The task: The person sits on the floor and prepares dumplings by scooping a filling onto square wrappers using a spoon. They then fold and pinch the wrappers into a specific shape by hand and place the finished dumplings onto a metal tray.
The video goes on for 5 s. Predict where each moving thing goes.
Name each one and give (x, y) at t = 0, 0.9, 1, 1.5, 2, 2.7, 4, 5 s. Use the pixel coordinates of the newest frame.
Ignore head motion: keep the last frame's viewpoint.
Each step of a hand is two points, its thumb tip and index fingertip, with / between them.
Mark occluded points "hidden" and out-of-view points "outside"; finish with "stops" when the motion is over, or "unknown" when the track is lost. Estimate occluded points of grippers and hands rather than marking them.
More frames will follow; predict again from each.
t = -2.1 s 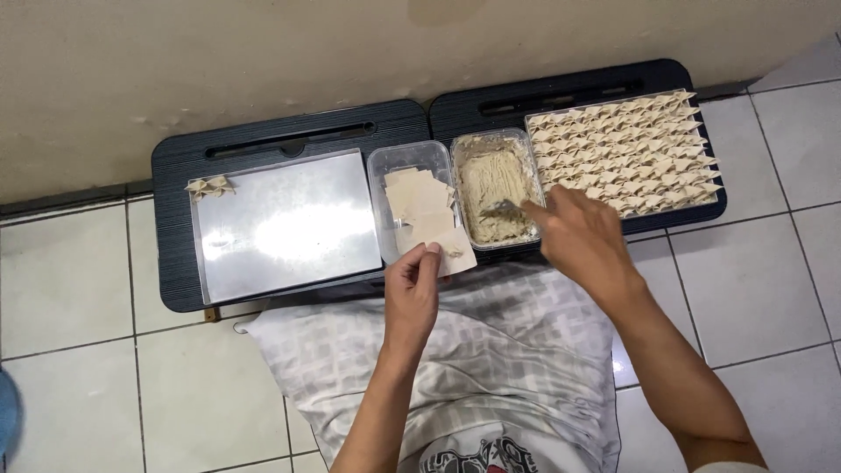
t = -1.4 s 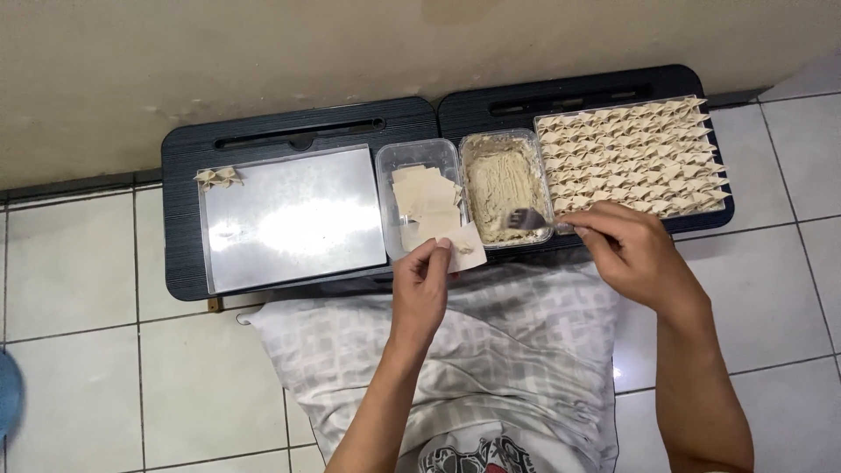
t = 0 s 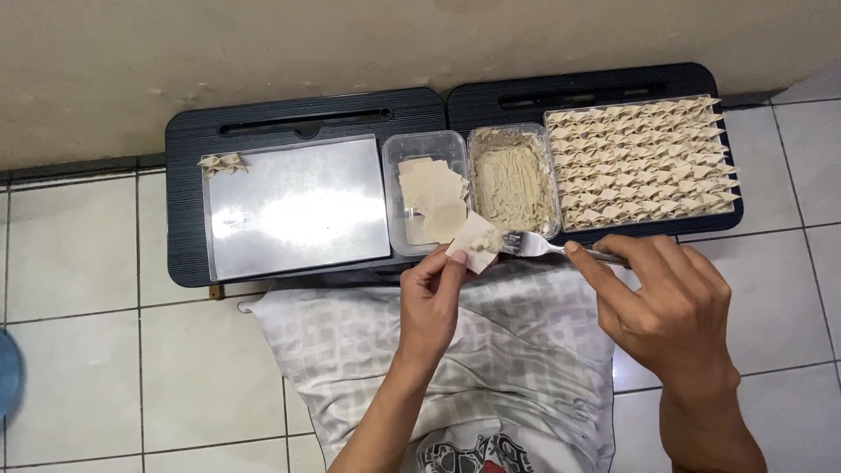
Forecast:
metal fork: (565, 250) (568, 254) (568, 256) (571, 265) (581, 221) (558, 228) (567, 237) (567, 237)
square dumpling wrapper: (477, 243) (481, 248) (480, 248) (475, 246) (468, 242) (481, 265) (479, 256) (475, 255)
left hand: (462, 258)/(478, 264) (458, 254)/(486, 262) (456, 252)/(486, 256) (454, 247)/(478, 268) (446, 245)/(467, 265) (460, 249)/(482, 263) (465, 256)/(476, 236) (487, 265)/(485, 251)
right hand: (622, 266)/(576, 249) (615, 272)/(578, 251) (614, 268)/(579, 253) (617, 266)/(585, 256) (608, 231)/(596, 210) (524, 267)/(530, 249) (492, 267)/(496, 269) (492, 249)/(493, 256)

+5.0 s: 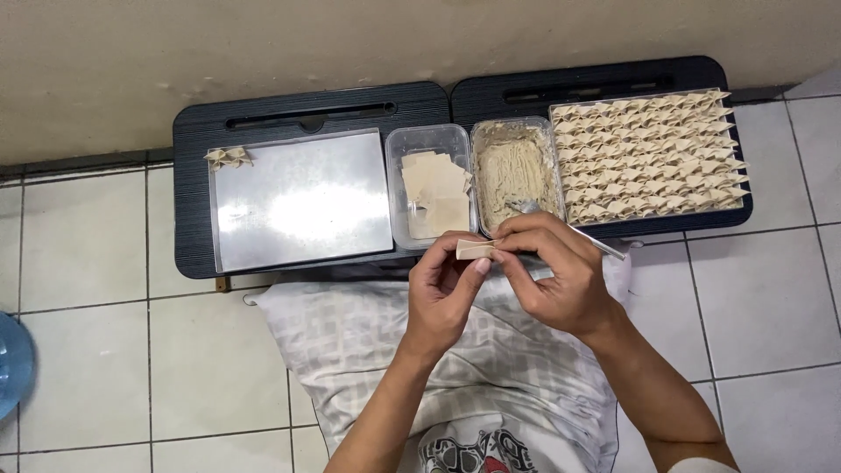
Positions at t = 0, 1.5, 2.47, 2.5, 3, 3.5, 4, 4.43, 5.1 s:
left hand: (490, 260)/(487, 246) (493, 254)/(492, 256) (497, 256)/(495, 256) (497, 256)/(494, 256) (491, 254)/(488, 258) (498, 252)/(493, 257) (503, 256)/(498, 262) (496, 256)/(492, 259) (503, 247)/(500, 251)
right hand: (494, 243)/(495, 250) (502, 241)/(498, 238) (499, 240)/(501, 230) (499, 240)/(501, 230) (501, 237)/(501, 228) (500, 240)/(502, 231) (501, 241)/(504, 232) (504, 239)/(506, 230) (506, 239)/(511, 227)

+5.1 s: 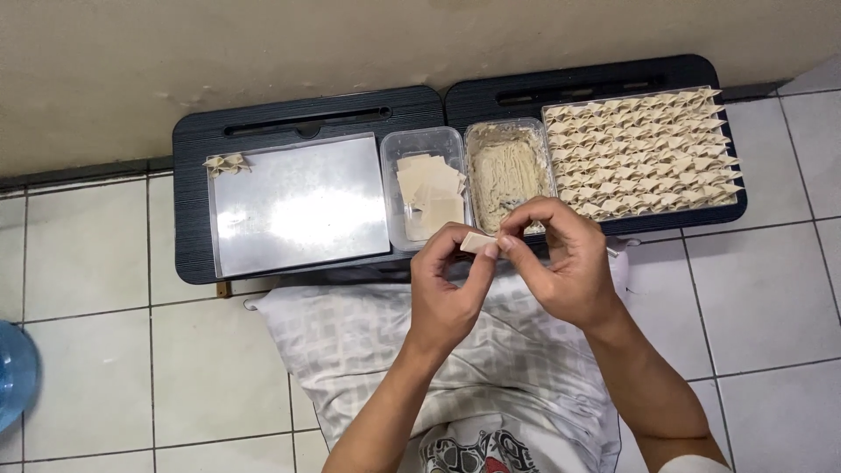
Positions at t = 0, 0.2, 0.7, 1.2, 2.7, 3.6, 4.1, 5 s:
square dumpling wrapper: (480, 244) (481, 245) (481, 244) (486, 244) (496, 258) (496, 267) (503, 271) (503, 280)
left hand: (497, 245)/(494, 250) (504, 250)/(499, 257) (504, 252)/(501, 259) (497, 251)/(496, 256) (491, 275)/(495, 268) (483, 272)/(495, 269) (489, 274)/(502, 282) (486, 275)/(493, 284)
right hand: (500, 238)/(504, 226) (501, 235)/(503, 225) (504, 235)/(506, 224) (507, 235)/(508, 224) (504, 245)/(503, 238) (500, 257)/(501, 244) (505, 259)/(504, 250) (504, 278)/(494, 250)

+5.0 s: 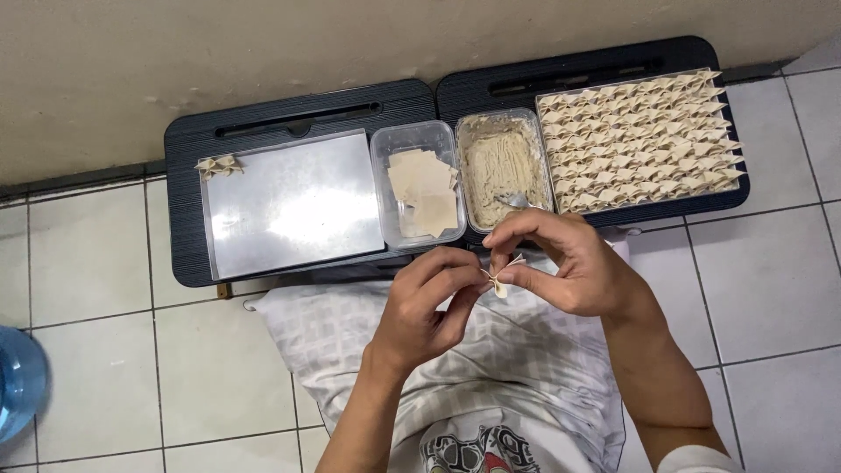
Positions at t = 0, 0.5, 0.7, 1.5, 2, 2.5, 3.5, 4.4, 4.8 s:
square dumpling wrapper: (497, 279) (496, 280) (493, 281) (488, 262) (474, 245) (472, 243) (458, 242) (458, 252) (460, 252)
left hand: (480, 274)/(487, 283) (482, 274)/(486, 279) (486, 273)/(478, 268) (491, 269)/(487, 266) (465, 258)/(460, 258) (468, 253)/(458, 253) (463, 250)/(452, 250) (464, 262)/(451, 264) (462, 261)/(450, 263)
right hand: (498, 276)/(487, 248) (500, 278)/(487, 250) (502, 279)/(490, 254) (488, 260)/(494, 241) (491, 245)/(503, 241) (485, 247)/(499, 232) (471, 252)/(475, 241) (484, 260)/(480, 240) (476, 263)/(474, 247)

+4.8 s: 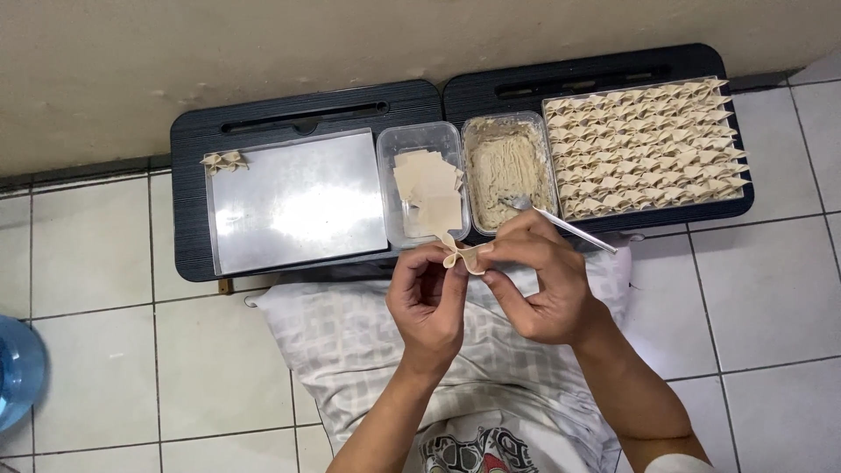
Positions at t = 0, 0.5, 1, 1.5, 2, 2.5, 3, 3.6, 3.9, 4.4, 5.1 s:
square dumpling wrapper: (464, 255) (465, 259) (471, 271) (477, 274) (477, 278) (481, 283) (482, 284) (483, 284) (481, 286) stops
left hand: (465, 263)/(454, 265) (464, 269)/(453, 266) (475, 279)/(463, 276) (475, 277)/(467, 274) (471, 278)/(470, 276) (479, 286)/(473, 278) (481, 283)/(475, 281) (481, 282)/(475, 280) (478, 286)/(474, 281) (482, 286)/(476, 286) (484, 290)/(476, 289)
right hand: (480, 266)/(478, 251) (491, 264)/(488, 256) (486, 268)/(481, 278) (497, 273)/(511, 226) (488, 282)/(502, 243) (491, 283)/(507, 247) (489, 283)/(506, 251) (491, 282)/(507, 255) (491, 286)/(505, 256) (489, 284)/(506, 262) (491, 289)/(506, 271)

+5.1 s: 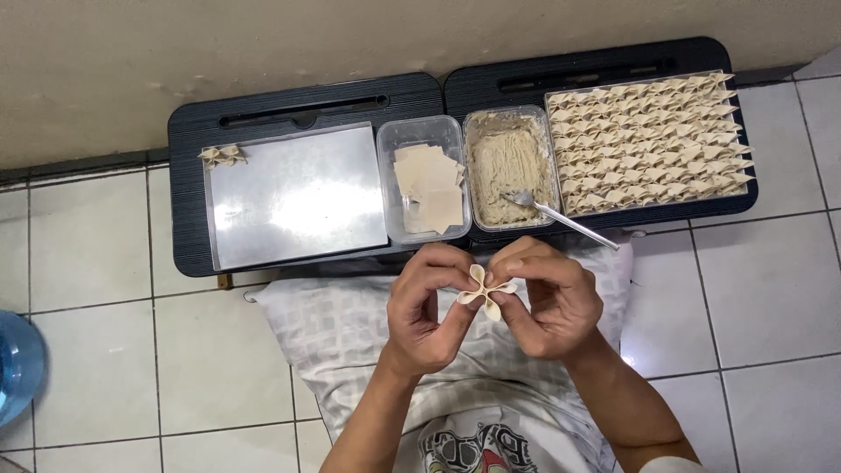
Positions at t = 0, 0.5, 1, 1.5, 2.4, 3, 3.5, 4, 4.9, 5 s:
square dumpling wrapper: (485, 290) (457, 287) (405, 282) (316, 250) (241, 166) (237, 160) (237, 161) (227, 164) stops
left hand: (484, 290)/(477, 289) (450, 283)/(457, 278) (404, 271)/(405, 252) (281, 276)/(288, 270) (276, 286)/(273, 281) (279, 283)/(275, 278) (280, 284)/(278, 278) (292, 281)/(291, 274) (427, 262)/(420, 242) (429, 259)/(425, 239)
right hand: (492, 289)/(507, 271) (484, 270)/(465, 255) (430, 269)/(424, 265) (343, 244)/(341, 234) (265, 163)/(262, 163) (263, 160)/(260, 159) (260, 160)/(259, 158) (310, 240)/(312, 228) (430, 233)/(431, 200) (434, 229)/(435, 194)

